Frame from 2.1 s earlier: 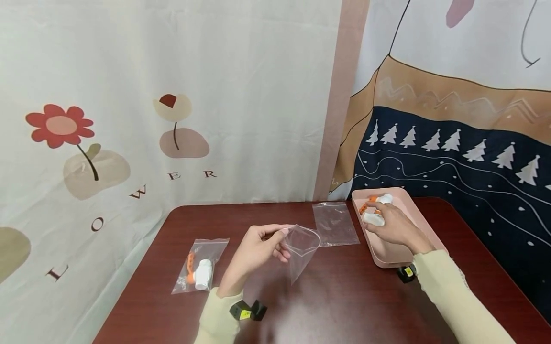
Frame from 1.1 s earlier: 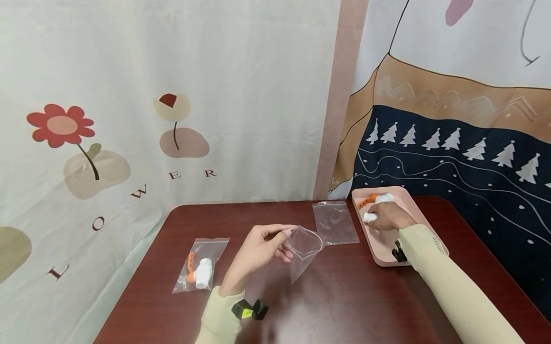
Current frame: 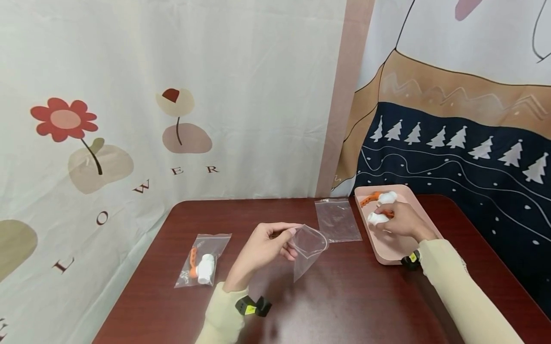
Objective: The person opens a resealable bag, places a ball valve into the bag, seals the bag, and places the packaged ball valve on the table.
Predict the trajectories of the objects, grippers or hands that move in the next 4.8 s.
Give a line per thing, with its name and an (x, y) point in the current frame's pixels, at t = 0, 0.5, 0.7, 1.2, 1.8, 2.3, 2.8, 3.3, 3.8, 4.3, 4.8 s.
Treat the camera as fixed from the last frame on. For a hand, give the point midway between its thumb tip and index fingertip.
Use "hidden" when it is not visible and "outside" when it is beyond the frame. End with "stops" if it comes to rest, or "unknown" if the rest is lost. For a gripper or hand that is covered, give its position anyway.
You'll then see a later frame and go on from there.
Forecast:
clear resealable plastic bag: (307, 249) (307, 251) (308, 251) (308, 252) (308, 252) (309, 252) (309, 253) (308, 256) (305, 260) (299, 261) (295, 260)
white ball valve with orange handle: (376, 218) (378, 212) (374, 211) (362, 214) (350, 216) (340, 219) (333, 227) (324, 237) (319, 239) (316, 243) (314, 243)
right hand: (368, 221) (370, 212) (367, 211) (354, 214) (343, 215) (334, 218) (328, 227) (318, 238) (314, 242) (308, 249) (305, 249)

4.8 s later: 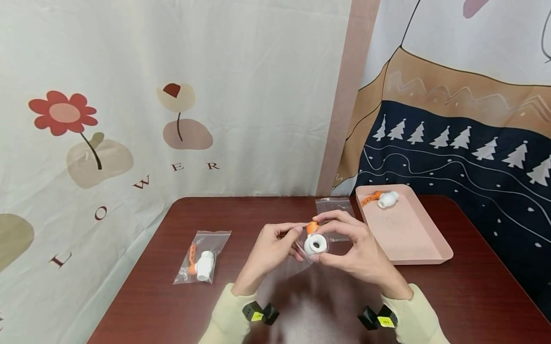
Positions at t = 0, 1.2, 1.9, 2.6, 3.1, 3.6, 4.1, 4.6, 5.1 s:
clear resealable plastic bag: (295, 259) (298, 254) (296, 259) (304, 257) (309, 258) (317, 257) (318, 254) (318, 253) (317, 249)
white ball valve with orange handle: (315, 243) (303, 250) (300, 259) (308, 260) (315, 259) (323, 258) (323, 255) (323, 253) (323, 249)
left hand: (299, 230) (291, 229) (289, 235) (278, 230) (280, 248) (290, 254) (292, 238) (292, 232) (289, 231)
right hand: (306, 248) (304, 255) (298, 269) (310, 260) (317, 254) (327, 247) (328, 245) (330, 237) (329, 235)

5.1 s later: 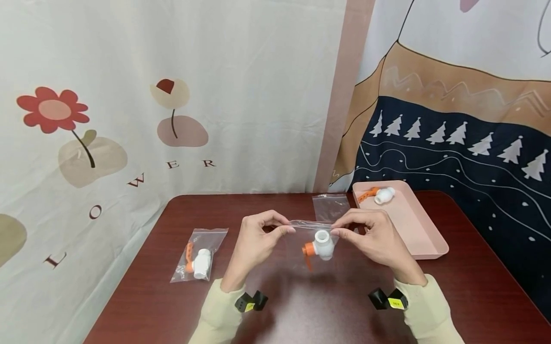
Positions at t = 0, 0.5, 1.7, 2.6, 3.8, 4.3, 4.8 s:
clear resealable plastic bag: (314, 247) (312, 246) (305, 255) (303, 254) (305, 254) (300, 251) (294, 247)
white ball valve with orange handle: (320, 247) (318, 246) (314, 259) (311, 256) (312, 256) (307, 253) (300, 248)
left hand: (286, 228) (285, 228) (303, 237) (302, 234) (300, 233) (294, 229) (285, 223)
right hand: (326, 232) (326, 231) (307, 241) (308, 240) stops

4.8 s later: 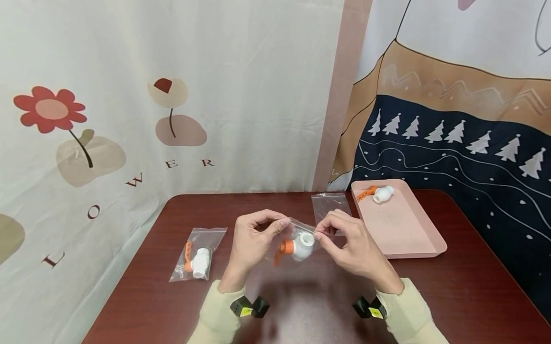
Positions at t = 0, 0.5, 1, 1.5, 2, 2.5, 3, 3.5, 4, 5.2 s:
clear resealable plastic bag: (293, 246) (292, 245) (291, 243) (299, 254) (304, 257) (303, 254) (294, 247) (288, 241) (300, 240) (299, 242)
white ball valve with orange handle: (299, 247) (298, 246) (296, 244) (306, 256) (311, 260) (309, 257) (299, 248) (291, 243) (305, 243) (307, 239)
left hand: (284, 222) (279, 219) (277, 218) (300, 232) (306, 234) (300, 230) (281, 218) (267, 213) (272, 211) (294, 240)
right hand: (309, 237) (310, 237) (315, 237) (306, 240) (304, 239) (305, 240) (308, 239) (312, 240) (321, 229) (322, 220)

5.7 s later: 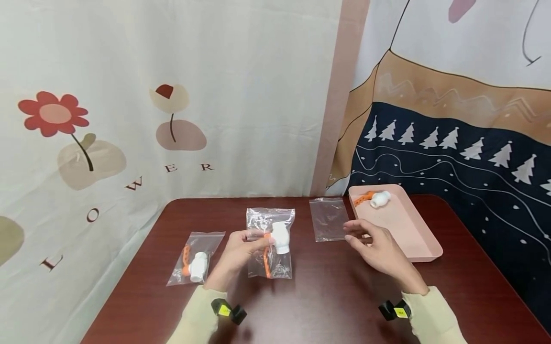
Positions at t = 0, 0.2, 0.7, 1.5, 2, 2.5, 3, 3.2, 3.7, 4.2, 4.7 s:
clear resealable plastic bag: (270, 244) (260, 243) (237, 252) (235, 259) stops
white ball valve with orange handle: (278, 239) (267, 238) (246, 246) (244, 254) stops
left hand: (264, 239) (254, 239) (232, 247) (230, 257) (221, 247) (221, 243) (269, 229) (283, 231) (315, 237) (326, 229) (326, 234)
right hand: (338, 232) (349, 237) (364, 254) stops

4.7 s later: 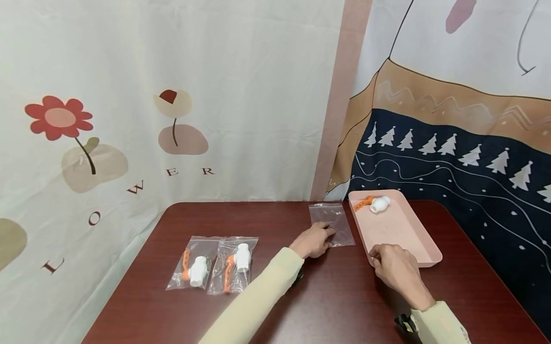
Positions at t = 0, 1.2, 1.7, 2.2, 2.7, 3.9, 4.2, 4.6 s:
empty clear resealable plastic bag: (331, 225) (318, 246) (316, 248) (316, 249) (316, 249) (317, 248) (315, 248) (312, 245)
left hand: (326, 238) (308, 264) (310, 259) (298, 229) (296, 227) (292, 225) (292, 221) (290, 218)

